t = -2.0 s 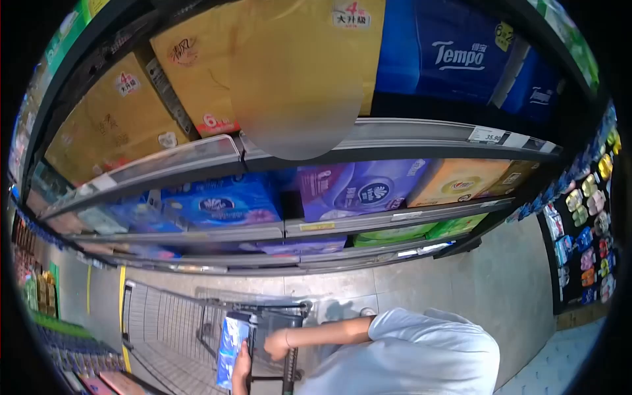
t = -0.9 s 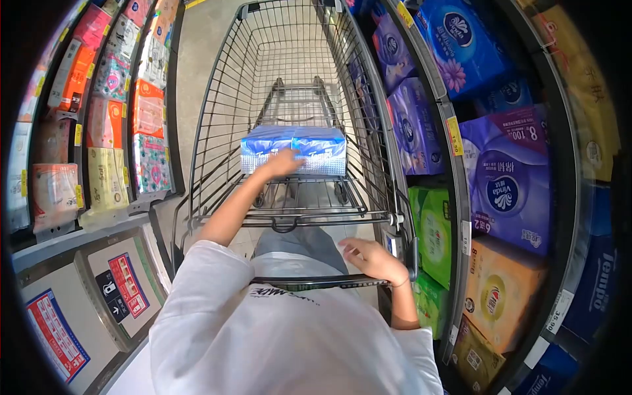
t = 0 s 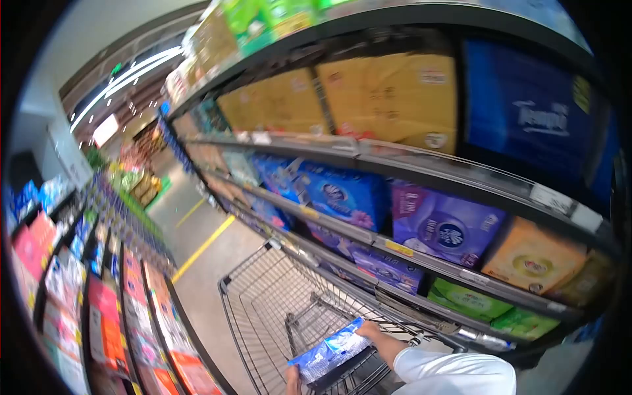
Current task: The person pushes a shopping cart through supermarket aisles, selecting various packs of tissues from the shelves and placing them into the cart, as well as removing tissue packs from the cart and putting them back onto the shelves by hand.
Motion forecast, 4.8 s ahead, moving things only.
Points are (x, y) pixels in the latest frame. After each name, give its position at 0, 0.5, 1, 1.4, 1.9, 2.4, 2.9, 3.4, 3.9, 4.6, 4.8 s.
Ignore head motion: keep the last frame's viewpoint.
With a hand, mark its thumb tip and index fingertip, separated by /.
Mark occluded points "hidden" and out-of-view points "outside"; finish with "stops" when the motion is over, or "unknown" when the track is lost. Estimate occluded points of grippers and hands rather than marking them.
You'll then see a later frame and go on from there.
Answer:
metal shopping cart: (301, 321) (301, 321) (301, 321) (301, 321) (301, 321) (301, 321) (301, 321) (307, 342) (308, 361) (243, 357) (220, 355)
blue Tempo tissue pack: (329, 353) (303, 327) (584, 178) hidden (591, 150) (580, 153) (585, 149) (585, 149) hidden hidden hidden
left hand: (288, 354)/(287, 358) (188, 342)/(197, 327) unknown
right hand: (353, 331)/(361, 326) (381, 293)/(398, 298) unknown

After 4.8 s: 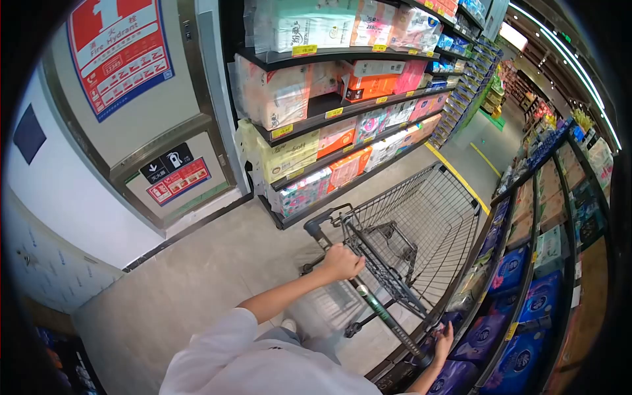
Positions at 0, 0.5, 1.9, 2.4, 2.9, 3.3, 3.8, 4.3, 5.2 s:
metal shopping cart: (407, 237) (413, 197) (427, 160) stops
green and white Fenrou tissue pack: (301, 22) (301, 22) (301, 22) (301, 21) (303, 13) (297, 59) (289, 67) (359, 124) (396, 201)
left hand: (362, 260)/(348, 266) (383, 182)/(371, 191) (252, 25)/(263, 29) outside/(254, 2) (226, 9)/(227, 5) (214, 39)/(209, 38) (231, 54)/(223, 55) (359, 83)/(335, 71) (414, 170)/(411, 166)
right hand: (438, 334)/(449, 321) (451, 268)/(457, 256) (366, 11)/(367, 2) outside outside (366, 36)/(357, 33) (345, 47)/(342, 45) (416, 104)/(412, 105) (408, 197)/(403, 203)

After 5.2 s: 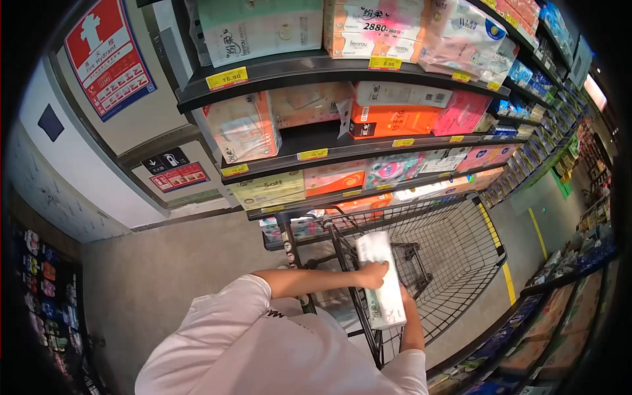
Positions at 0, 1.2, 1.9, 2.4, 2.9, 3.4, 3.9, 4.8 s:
metal shopping cart: (415, 267) (433, 245) (471, 232) (488, 223) (489, 214) stops
green and white Fenrou tissue pack: (380, 279) (395, 271) (481, 210) stops
orange tissue pack: (395, 114) (395, 114) (395, 114) (395, 114) (391, 126) (395, 124) (386, 151) (479, 243)
left hand: (377, 279)/(380, 268) (336, 236)/(334, 234) (417, 206)/(414, 206) (437, 184)/(440, 180) (343, 92)/(341, 93) (342, 89)/(342, 90) (309, 121)/(312, 124) (490, 215)/(487, 219)
right hand: (395, 282)/(386, 285) (412, 273)/(411, 274) (407, 232)/(414, 221) (438, 223)/(435, 219) (454, 101)/(455, 95) (446, 98)/(451, 98) (447, 139)/(442, 142) (494, 246)/(489, 249)

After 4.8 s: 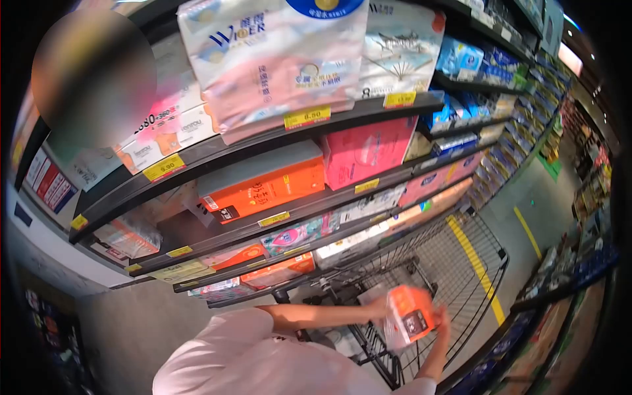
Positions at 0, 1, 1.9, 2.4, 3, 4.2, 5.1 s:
metal shopping cart: (430, 286) (430, 286) (430, 286) (430, 286) (430, 286) (449, 247) (497, 228)
orange tissue pack: (410, 316) (500, 234) stops
pink and white Wider tissue pack: (276, 64) (288, 55) (346, 230) (442, 286) (440, 287) (509, 222) (509, 222)
left hand: (395, 311)/(395, 312) (218, 38)/(199, 36) (252, 229)/(261, 201) (439, 254)/(442, 252) (429, 257)/(425, 256) (330, 273)/(325, 279) (443, 206)/(438, 215)
right hand: (442, 307)/(434, 311) (364, 11)/(374, 9) (443, 246)/(426, 231) (489, 315)/(479, 304) (463, 303)/(454, 299) (363, 364)/(372, 365) (471, 286)/(477, 285)

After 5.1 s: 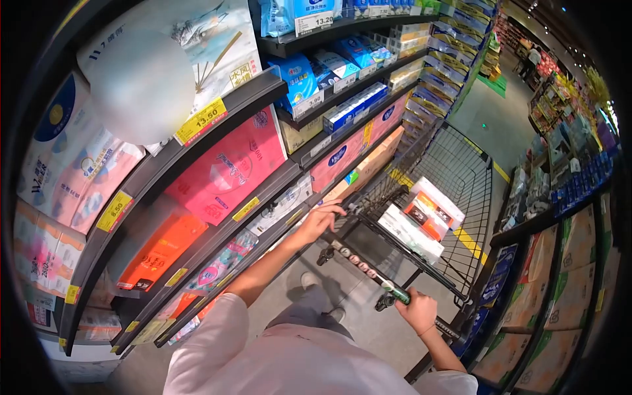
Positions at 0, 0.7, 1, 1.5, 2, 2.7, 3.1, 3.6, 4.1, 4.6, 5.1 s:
metal shopping cart: (430, 207) (442, 173) (440, 169) (455, 162) (455, 162) (455, 162) (455, 162) (455, 162) (455, 162) (457, 145) (471, 135)
small blue wet wipe packs: (294, 81) (294, 81) (294, 81) (294, 81) (303, 75) (428, 119) (456, 183) (440, 192) (447, 166) (479, 110) (479, 110)
left hand: (333, 215)/(330, 228) (372, 176)/(371, 185) (376, 166)/(378, 175) (321, 103)/(307, 82) (312, 100)/(285, 90) (410, 139)/(409, 123) (446, 179)/(448, 168) (429, 190)/(422, 187) (400, 159)/(401, 155) (399, 154)/(403, 155) (425, 138)/(428, 138)
right hand: (399, 301)/(408, 297) (427, 258)/(437, 260) (432, 254)/(434, 252) (345, 81)/(338, 74) (306, 80)/(310, 63) (426, 121)/(430, 116) (454, 188)/(462, 184) (429, 204)/(428, 189) (439, 171)/(440, 166) (418, 179)/(422, 172) (440, 165)/(443, 175)

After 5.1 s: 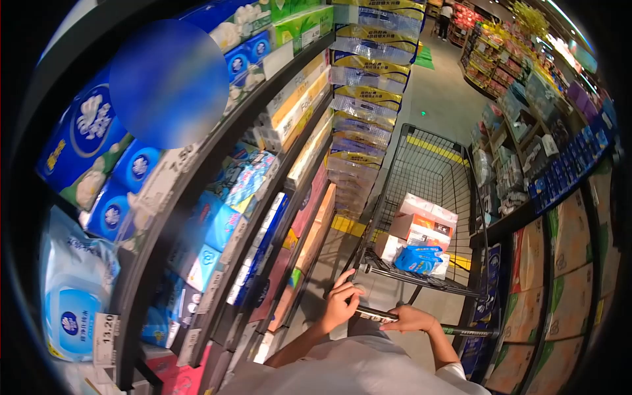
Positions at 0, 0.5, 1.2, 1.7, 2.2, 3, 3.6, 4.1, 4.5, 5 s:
metal shopping cart: (425, 217) (437, 187) (441, 174) (441, 174) (441, 174) (454, 185) (463, 191) (459, 209) (454, 201) (436, 180)
long yellow and white Face tissue pack: (296, 94) (296, 94) (294, 90) (333, 147) (440, 227) (455, 223) (455, 223) (455, 223) (455, 223) (435, 228)
left hand: (355, 294)/(360, 293) (387, 257)/(391, 256) (279, 109)/(260, 119) (329, 198)/(297, 176) (409, 215)/(404, 208) (396, 258)/(395, 263) (434, 235)/(424, 235) (417, 263)/(408, 258) (407, 264)/(402, 257) (403, 226)/(395, 206)
right hand: (382, 329)/(390, 327) (414, 287)/(417, 289) (324, 54)/(324, 51) (367, 90)/(352, 96) (475, 227)/(476, 231) (484, 283)/(486, 278) (493, 251)/(494, 242) (487, 275)/(489, 268) (483, 289)/(480, 282) (468, 240)/(467, 237)

